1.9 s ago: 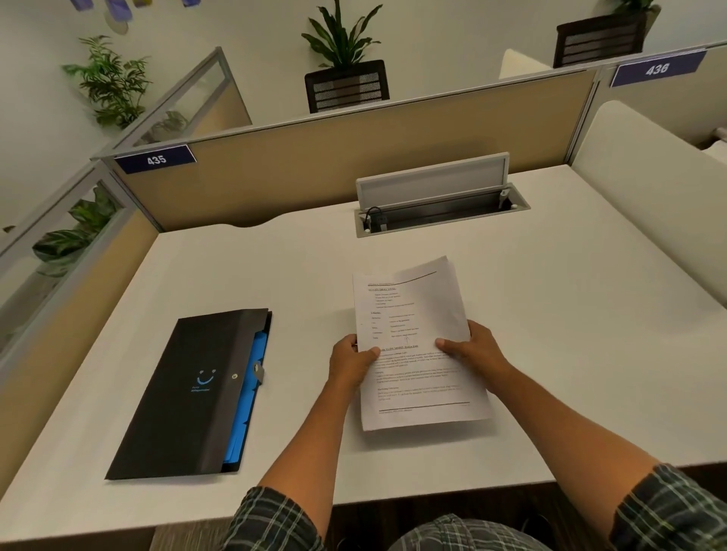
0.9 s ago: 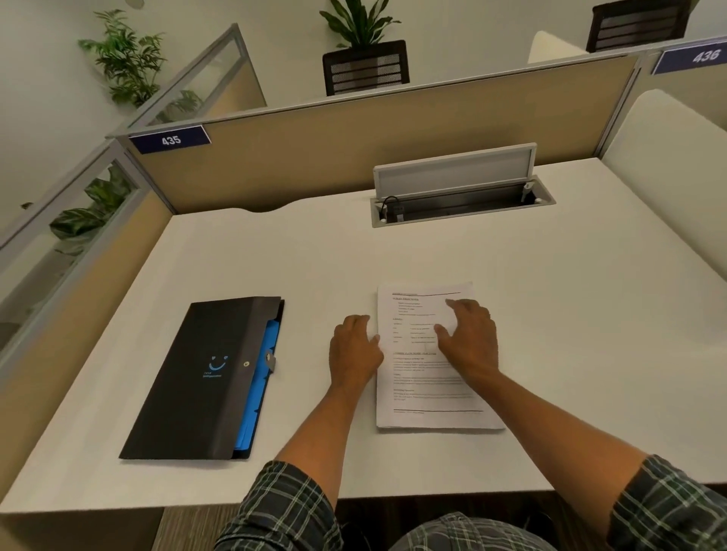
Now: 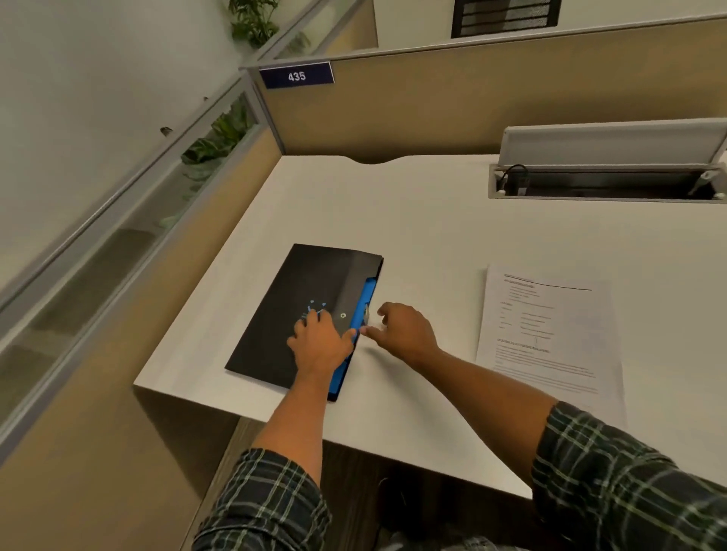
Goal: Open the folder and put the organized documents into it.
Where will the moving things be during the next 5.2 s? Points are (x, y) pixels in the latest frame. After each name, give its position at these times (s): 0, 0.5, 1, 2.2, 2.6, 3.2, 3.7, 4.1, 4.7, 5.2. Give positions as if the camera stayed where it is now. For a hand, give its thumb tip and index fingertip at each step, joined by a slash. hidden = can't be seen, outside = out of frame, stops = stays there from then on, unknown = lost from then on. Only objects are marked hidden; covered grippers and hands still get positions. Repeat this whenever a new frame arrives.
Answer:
stack of printed white papers: (551, 339) (551, 339) (551, 339) (551, 339) (551, 339) (551, 339) (551, 339) (551, 339) (552, 354) (549, 350)
black and blue accordion folder: (309, 316) (308, 314) (343, 282) (447, 289) (446, 286) (460, 310) (470, 316) (474, 320) (463, 316) (462, 316)
left hand: (353, 329)/(324, 313) (353, 333)/(325, 317) (354, 273)/(336, 287) (418, 256)/(426, 265) (395, 256)/(418, 226) (421, 293)/(430, 264) (436, 301)/(447, 285) (440, 303)/(449, 287) (434, 296)/(442, 266) (434, 298)/(442, 268)
right hand: (359, 325)/(380, 313) (372, 310)/(374, 318) (383, 257)/(379, 254) (504, 253)/(505, 248) (529, 269)/(528, 256) (532, 294)/(529, 281) (571, 307)/(604, 310) (551, 351)/(642, 325) (561, 348)/(603, 353) (565, 347)/(596, 342)

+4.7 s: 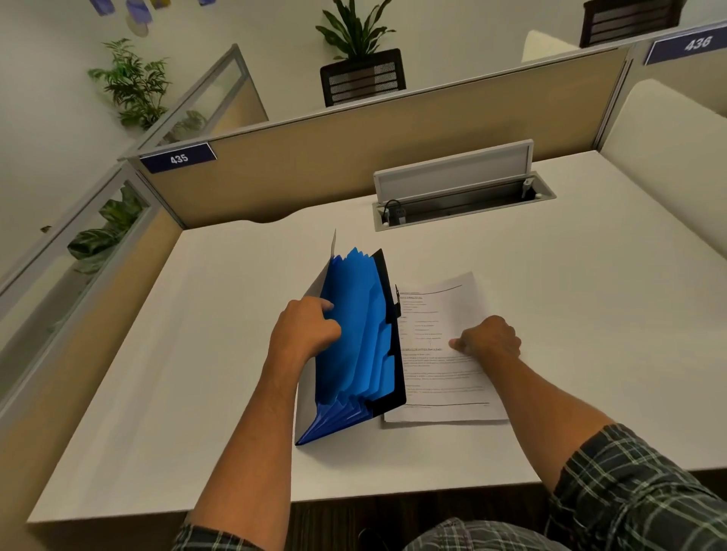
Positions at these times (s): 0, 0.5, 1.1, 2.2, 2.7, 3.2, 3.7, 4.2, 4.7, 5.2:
stack of printed white papers: (441, 352) (436, 350) (443, 344) (455, 343) (493, 248) (399, 250) (382, 291) (377, 286) (362, 305) (361, 312)
left hand: (324, 330)/(330, 302) (324, 332)/(330, 304) (319, 331)/(326, 304) (311, 326)/(319, 301) (312, 323)/(320, 298) (317, 306)/(327, 296) (311, 306)/(320, 293) (322, 310)/(325, 284) (331, 304)/(332, 303) (330, 309)/(334, 309)
right hand: (451, 346)/(484, 339) (454, 343)/(475, 332) (454, 338)/(464, 319) (473, 334)/(477, 319) (513, 261)/(525, 244) (426, 238)/(434, 219) (396, 262)/(393, 236) (384, 251)/(383, 226) (363, 277)/(367, 252) (357, 281)/(361, 267)

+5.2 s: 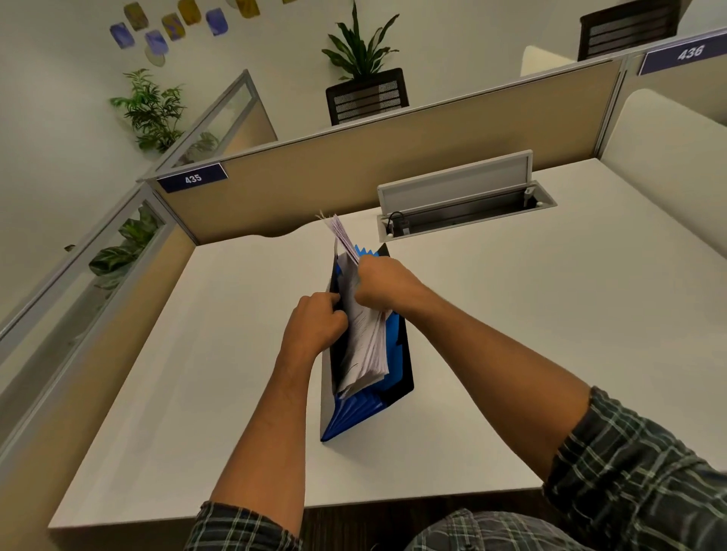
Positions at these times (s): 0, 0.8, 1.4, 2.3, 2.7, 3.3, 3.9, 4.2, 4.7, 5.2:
stack of printed white papers: (362, 318) (362, 317) (365, 316) (379, 313) (374, 312) (376, 319) (380, 311) (389, 329) (427, 346) (397, 311)
black and blue accordion folder: (366, 344) (376, 333) (381, 327) (392, 326) (386, 327) (383, 328) (388, 330) (400, 337) (421, 356) (409, 324)
left hand: (334, 316)/(339, 317) (345, 309)/(358, 296) (348, 303)/(365, 293) (359, 303)/(371, 282) (352, 300)/(356, 280) (353, 301)/(360, 281) (354, 307)/(367, 284) (367, 310)/(383, 289) (382, 324)/(404, 299) (372, 296)/(382, 277)
right hand: (360, 289)/(363, 276) (364, 295)/(369, 294) (364, 277)/(370, 266) (380, 285)/(392, 249) (375, 288)/(390, 270) (360, 306)/(374, 273) (380, 359)/(366, 359) (392, 330)/(392, 329) (413, 346)/(415, 315) (398, 288)/(403, 283)

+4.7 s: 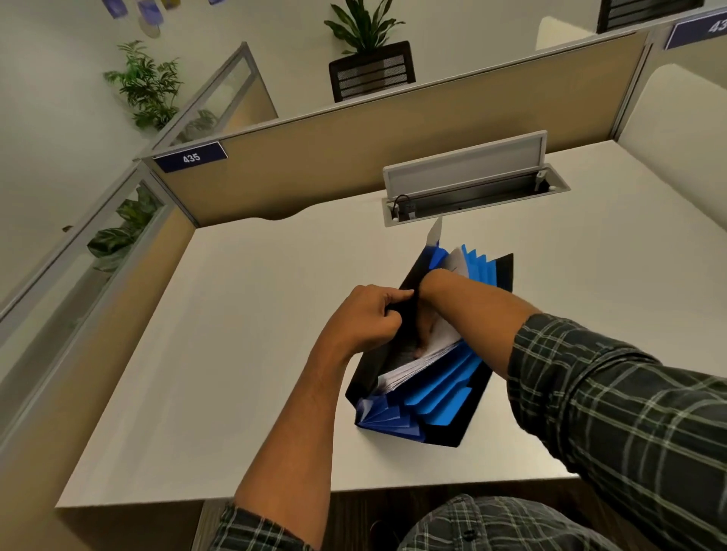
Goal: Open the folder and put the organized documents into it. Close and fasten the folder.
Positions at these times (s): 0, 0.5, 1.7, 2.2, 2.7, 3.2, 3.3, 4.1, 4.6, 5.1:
stack of printed white papers: (434, 335) (404, 299) (362, 285) (377, 286) (462, 324) hidden hidden hidden hidden hidden
black and blue accordion folder: (429, 347) (416, 313) (380, 302) (394, 303) (437, 303) (444, 331) stops
left hand: (389, 313)/(412, 287) (378, 284)/(389, 264) (339, 280)/(349, 258) (376, 272)/(375, 263) (458, 277)/(446, 244) (476, 401)/(460, 334) (474, 406)/(461, 336) (475, 407)/(463, 337) (474, 376)/(450, 332) (426, 349)/(392, 329)
right hand: (420, 335)/(421, 303) (405, 276)/(411, 270) (408, 243)/(411, 267) (409, 243)/(409, 253) (465, 268)/(457, 250) (505, 314)/(504, 304) (504, 316)/(501, 306) (490, 338)/(485, 319) (484, 332)/(486, 311) (486, 316)/(488, 312)

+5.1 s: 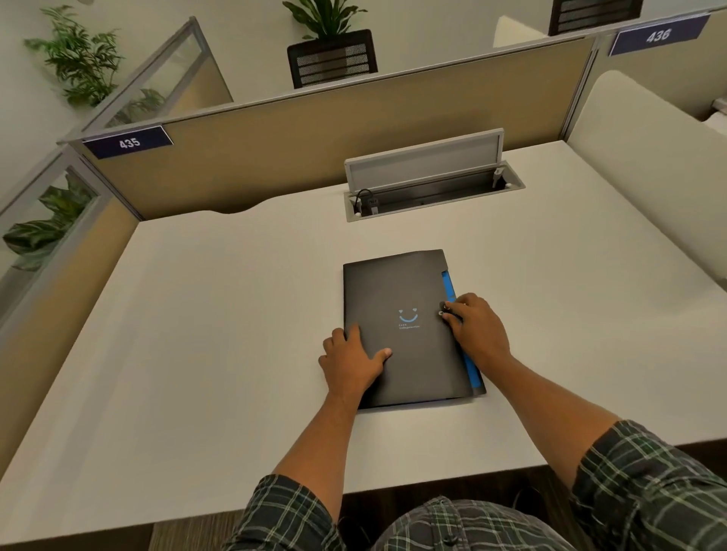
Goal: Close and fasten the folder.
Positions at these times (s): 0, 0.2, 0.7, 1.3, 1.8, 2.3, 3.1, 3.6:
black and blue accordion folder: (406, 326) (407, 326) (406, 326) (405, 325) (402, 326) (358, 284) (293, 243) (293, 236)
left hand: (388, 348)/(354, 328) (389, 349)/(355, 327) (391, 350)/(357, 328) (391, 348)/(357, 327) (374, 337)/(341, 324) (312, 305)/(300, 291) (288, 290)/(268, 263) (286, 284)/(271, 261)
right hand: (447, 313)/(449, 308) (443, 315)/(445, 314) (449, 322)/(443, 316) (443, 323)/(442, 308) (443, 323)/(456, 325) (395, 271)/(401, 264) (321, 260)/(336, 243) (315, 266)/(320, 249)

